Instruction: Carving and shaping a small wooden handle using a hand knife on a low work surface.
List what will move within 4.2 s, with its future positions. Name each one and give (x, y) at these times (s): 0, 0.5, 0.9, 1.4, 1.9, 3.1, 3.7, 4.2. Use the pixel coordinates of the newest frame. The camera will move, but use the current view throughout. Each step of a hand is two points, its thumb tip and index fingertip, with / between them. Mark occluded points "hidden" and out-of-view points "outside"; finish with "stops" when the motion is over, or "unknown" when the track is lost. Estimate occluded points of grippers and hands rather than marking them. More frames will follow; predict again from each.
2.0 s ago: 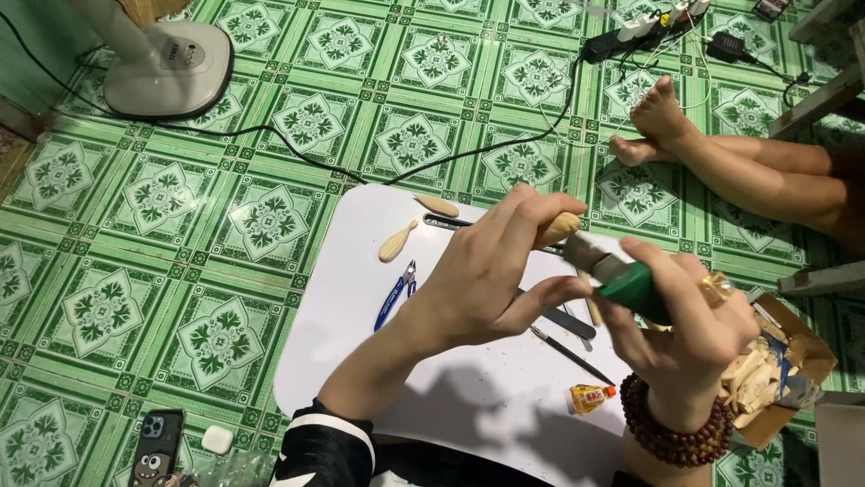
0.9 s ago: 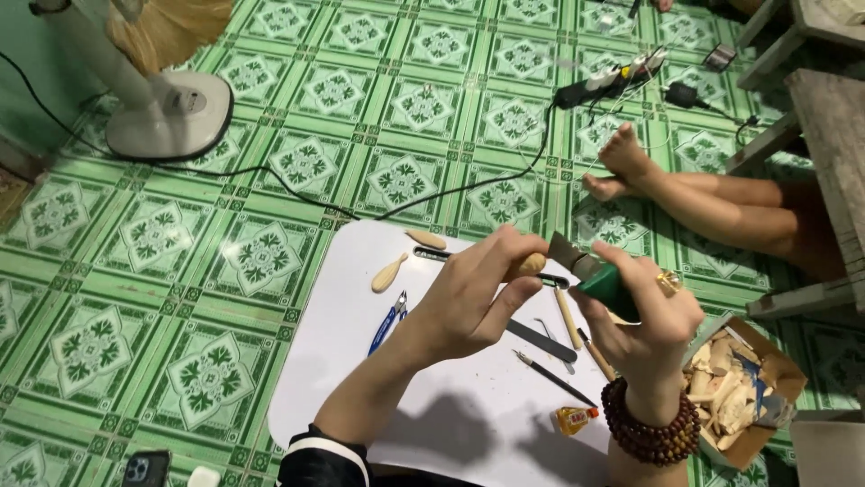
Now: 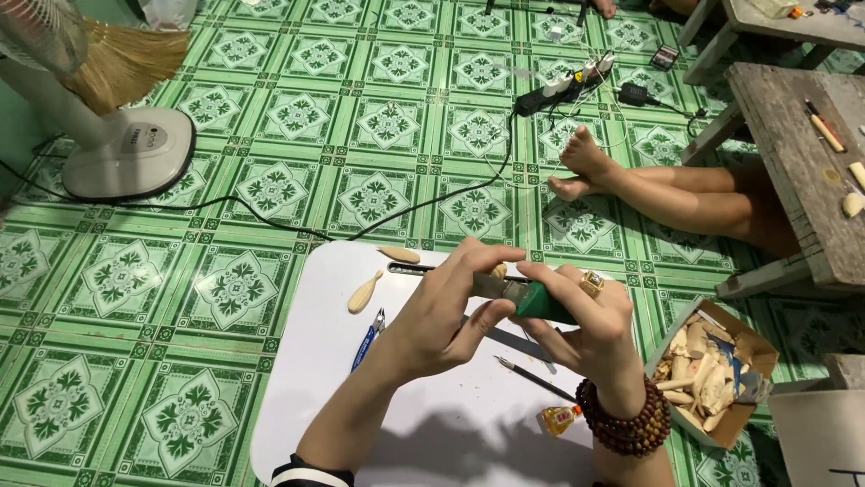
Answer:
green-handled carving knife: (522, 294) (521, 294) (522, 293) (526, 296) (518, 302) (498, 319) (497, 314) (521, 309)
small wooden handle piece: (496, 271) hidden hidden hidden (487, 277) (474, 300) (475, 294) (482, 282)
left hand: (510, 301)/(522, 249) (510, 300)/(517, 264) (514, 302)/(520, 263) (499, 293)/(522, 260) (476, 287)/(506, 253) (509, 337)/(493, 288) (510, 338)/(488, 277) (501, 316)/(495, 274)
right hand: (511, 308)/(515, 269) (510, 307)/(515, 265) (510, 309)/(513, 266) (515, 312)/(521, 271) (510, 313)/(517, 266) (497, 329)/(509, 279) (500, 323)/(513, 275) (516, 319)/(532, 269)

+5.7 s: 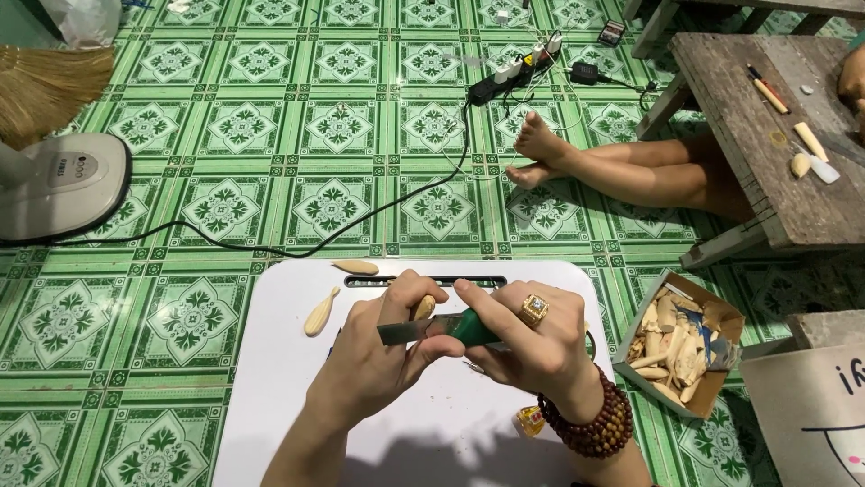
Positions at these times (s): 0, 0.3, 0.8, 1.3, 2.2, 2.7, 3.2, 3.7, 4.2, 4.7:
green-handled carving knife: (453, 326) (452, 326) (461, 316) (500, 295) (522, 266) (484, 304) (473, 317) (503, 303) (509, 279) (517, 277)
small wooden handle piece: (424, 308) (423, 307) (425, 300) (427, 292) (406, 272) (428, 289) (427, 299) (417, 304) (442, 309) (423, 274)
left hand: (465, 349)/(439, 290) (461, 352)/(436, 291) (444, 330)/(433, 314) (434, 314)/(441, 275) (405, 294)/(428, 251) (447, 344)/(444, 272) (459, 342)/(434, 294) (461, 348)/(432, 298) (473, 324)/(437, 307) (433, 294)/(453, 260)
right hand: (452, 334)/(461, 282) (451, 334)/(463, 281) (455, 329)/(471, 274) (481, 310)/(499, 262) (505, 290)/(511, 250) (470, 322)/(475, 272) (462, 323)/(473, 284) (494, 321)/(503, 272) (500, 278)/(515, 252) (489, 293)/(509, 262)

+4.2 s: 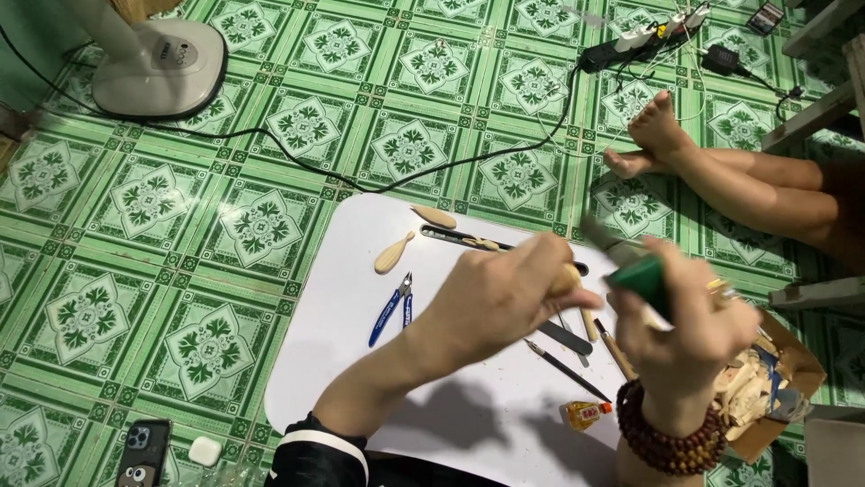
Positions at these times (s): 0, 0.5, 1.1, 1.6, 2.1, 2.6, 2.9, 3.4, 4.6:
green-handled carving knife: (631, 266) (643, 267) (608, 275) (648, 253) (568, 269) (572, 271) (574, 281) (625, 281) (594, 285)
small wooden handle piece: (564, 279) (552, 238) (585, 233) (574, 255) (550, 232) (545, 237) (536, 245) (555, 265) (545, 249)
left hand: (597, 303)/(556, 275) (560, 261)/(592, 230) (564, 280)/(605, 210) (588, 286)/(591, 238) (554, 278)/(572, 211) (553, 281)/(565, 214) (552, 290)/(559, 222) (587, 299)/(576, 253) (580, 320)/(549, 233)
right hand: (623, 264)/(645, 240) (605, 276)/(637, 249) (582, 290)/(615, 251) (622, 254)/(665, 226) (566, 288)/(590, 238) (566, 292)/(595, 238) (571, 303)/(592, 239) (598, 295)/(628, 240) (584, 301)/(611, 249)

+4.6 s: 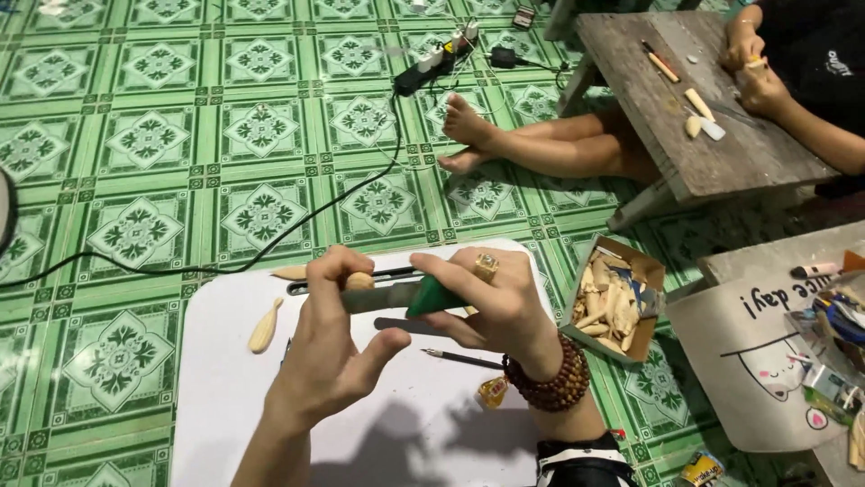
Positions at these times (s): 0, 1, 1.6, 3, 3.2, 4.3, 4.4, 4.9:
green-handled carving knife: (412, 296) (459, 258) (428, 276) (469, 255) (466, 249) (440, 260) (457, 260) (409, 299)
small wooden handle piece: (358, 281) (346, 273) (392, 293) (338, 270) (344, 269) (352, 292) (350, 292) (365, 287)
left hand: (405, 334)/(363, 264) (366, 283)/(371, 251) (413, 309)/(393, 280) (363, 279)/(354, 243) (355, 283)/(369, 245) (389, 296)/(353, 291) (393, 303)/(354, 292) (397, 328)/(371, 280)
right hand: (412, 312)/(412, 260) (428, 275)/(445, 227) (412, 295)/(417, 241) (446, 271)/(459, 234) (446, 268)/(457, 230) (428, 267)/(437, 235) (438, 272)/(449, 236) (399, 312)/(403, 266)

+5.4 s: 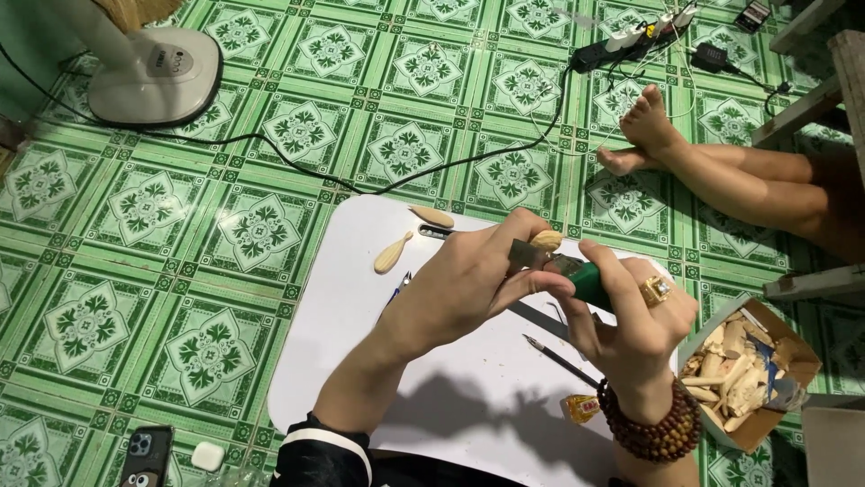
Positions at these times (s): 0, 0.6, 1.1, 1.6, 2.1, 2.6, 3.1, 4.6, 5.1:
green-handled carving knife: (573, 272) (712, 233) (605, 272) (594, 282) (586, 275) (640, 262) (590, 287) (626, 277) (616, 274)
small wooden handle piece: (545, 242) (525, 256) (540, 250) (555, 254) (562, 245) (550, 263) (559, 256) (554, 264) (553, 249)
left hand: (562, 288)/(546, 244) (567, 278)/(526, 264) (570, 290)/(554, 243) (580, 290)/(560, 242) (583, 293)/(569, 223) (576, 285)/(564, 249) (581, 295)/(562, 240) (578, 283)/(574, 251) (584, 311)/(581, 222)
right hand: (558, 275)/(584, 242) (686, 227)/(721, 205) (583, 286)/(611, 243) (579, 281)/(605, 242) (564, 284)/(590, 244) (611, 269)/(640, 230) (567, 296)/(594, 252) (591, 287)/(617, 245) (592, 288)/(619, 244)

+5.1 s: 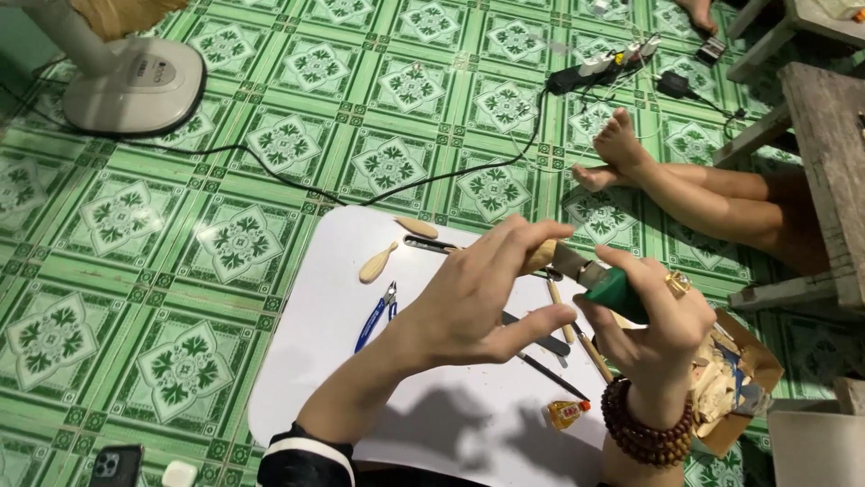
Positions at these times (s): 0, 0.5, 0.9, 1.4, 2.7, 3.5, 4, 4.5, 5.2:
green-handled carving knife: (599, 280) (575, 290) (609, 292) (574, 289) (577, 298) (582, 301) (580, 291) (572, 289) (608, 263)
small wooden handle piece: (541, 254) (549, 262) (540, 255) (551, 255) (551, 269) (549, 271) (548, 254) (548, 254) (517, 255)
left hand: (570, 314)/(567, 229) (562, 307)/(555, 245) (570, 314)/(562, 230) (567, 296)/(552, 247) (571, 308)/(549, 252) (574, 314)/(548, 253) (571, 308)/(551, 234) (570, 298)/(548, 233) (555, 289)/(524, 247)
right hand: (576, 293)/(602, 251) (565, 292)/(588, 255) (584, 300)/(609, 256) (559, 292)/(589, 254) (555, 296)/(585, 260) (564, 306)/(587, 264) (563, 302)/(581, 260) (549, 294)/(580, 257) (577, 268)/(612, 240)

